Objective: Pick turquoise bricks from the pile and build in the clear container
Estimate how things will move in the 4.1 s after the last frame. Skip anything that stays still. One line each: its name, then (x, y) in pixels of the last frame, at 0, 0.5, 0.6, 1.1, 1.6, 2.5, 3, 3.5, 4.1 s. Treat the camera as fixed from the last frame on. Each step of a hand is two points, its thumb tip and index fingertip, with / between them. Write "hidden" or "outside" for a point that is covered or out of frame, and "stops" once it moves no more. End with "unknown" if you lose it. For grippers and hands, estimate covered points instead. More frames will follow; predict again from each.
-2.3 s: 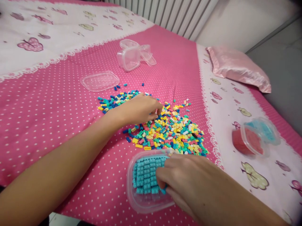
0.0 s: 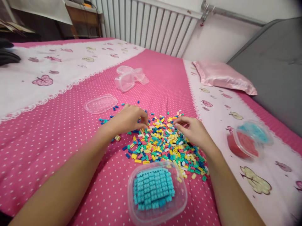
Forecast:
small turquoise brick: hidden hidden hidden hidden hidden (185, 115) (174, 132) hidden hidden
left hand: (145, 127)/(146, 126) (143, 133)/(142, 134) (142, 134)/(141, 135) (147, 123)/(147, 125) (147, 124)/(147, 126) (147, 127)/(148, 127) (147, 127)/(147, 128) (147, 128)/(149, 129) (148, 129)/(149, 130)
right hand: (173, 124)/(174, 124) (183, 119)/(183, 115) (183, 119)/(184, 115) (182, 120)/(182, 115) (176, 120)/(177, 116) (184, 114)/(183, 113) (172, 136)/(177, 136) (156, 172)/(152, 183) (169, 176)/(160, 184)

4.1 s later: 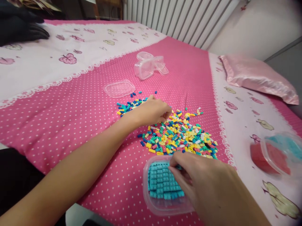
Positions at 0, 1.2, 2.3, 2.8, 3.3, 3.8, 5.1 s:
right hand: (187, 170)/(176, 175) (175, 169)/(166, 175) (178, 173)/(165, 170) (178, 175)/(166, 179) (189, 170)/(175, 175) (176, 168)/(167, 172) (173, 164)/(164, 166)

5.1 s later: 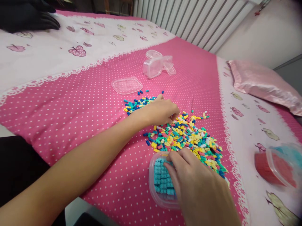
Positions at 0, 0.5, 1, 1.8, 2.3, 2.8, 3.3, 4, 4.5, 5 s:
small turquoise brick: (167, 161) (175, 163) (167, 160) hidden hidden hidden hidden hidden hidden hidden
left hand: (169, 121)/(170, 122) (170, 121)/(171, 122) (169, 121)/(171, 122) (169, 121)/(171, 122) (169, 120)/(171, 122) (174, 121)/(176, 122) (187, 122)/(188, 123) (182, 126)/(183, 130) (179, 127)/(180, 130) (174, 121)/(174, 124)
right hand: (179, 165)/(170, 167) (191, 168)/(176, 167) (184, 166)/(173, 169) (185, 166)/(175, 170) (180, 166)/(166, 168) (214, 137)/(210, 135) (187, 126)/(188, 120) (206, 128)/(201, 124) (203, 125)/(201, 124) (207, 123)/(206, 121)

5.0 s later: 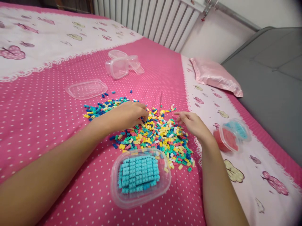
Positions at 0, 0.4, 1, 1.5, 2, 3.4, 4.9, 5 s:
small turquoise brick: hidden hidden hidden (163, 117) (171, 112) hidden hidden hidden
right hand: (173, 117)/(173, 115) (169, 116)/(170, 112) (162, 117)/(163, 112) (160, 117)/(161, 112) (167, 112)/(169, 111) (162, 186)/(133, 184) (187, 136)/(177, 130) (191, 123)/(185, 118)

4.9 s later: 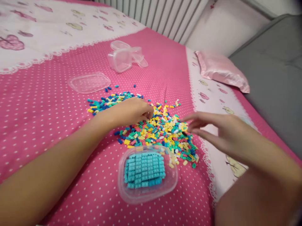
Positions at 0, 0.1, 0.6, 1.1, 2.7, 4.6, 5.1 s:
small turquoise brick: hidden hidden hidden hidden (195, 147) (140, 156) (141, 155)
left hand: (146, 117)/(148, 120) (146, 117)/(148, 120) (159, 119)/(155, 122) unknown
right hand: (194, 132)/(184, 126) (198, 119)/(192, 114) (193, 135)/(193, 136) (194, 147)/(196, 141) (200, 145)/(195, 145) (145, 160)/(141, 157) (144, 156)/(142, 151)

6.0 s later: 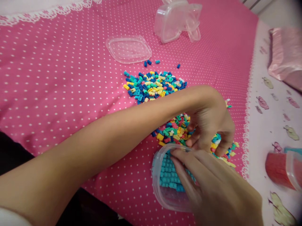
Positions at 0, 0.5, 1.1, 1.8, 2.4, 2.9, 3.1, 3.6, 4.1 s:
left hand: (202, 150)/(216, 159) (197, 148)/(216, 158) (198, 149)/(215, 158) (200, 158)/(218, 156) (227, 170)/(218, 154) (218, 164)/(219, 157) (213, 161)/(220, 158) (216, 163)/(219, 157) (203, 157)/(220, 158)
right hand: (180, 164)/(174, 152) (178, 162)/(177, 159) (181, 164)/(173, 156) (252, 142)/(250, 140) (239, 166)/(240, 165) (222, 164)/(215, 162) (218, 162)/(215, 161) (233, 167)/(225, 163) (243, 172)/(230, 163)

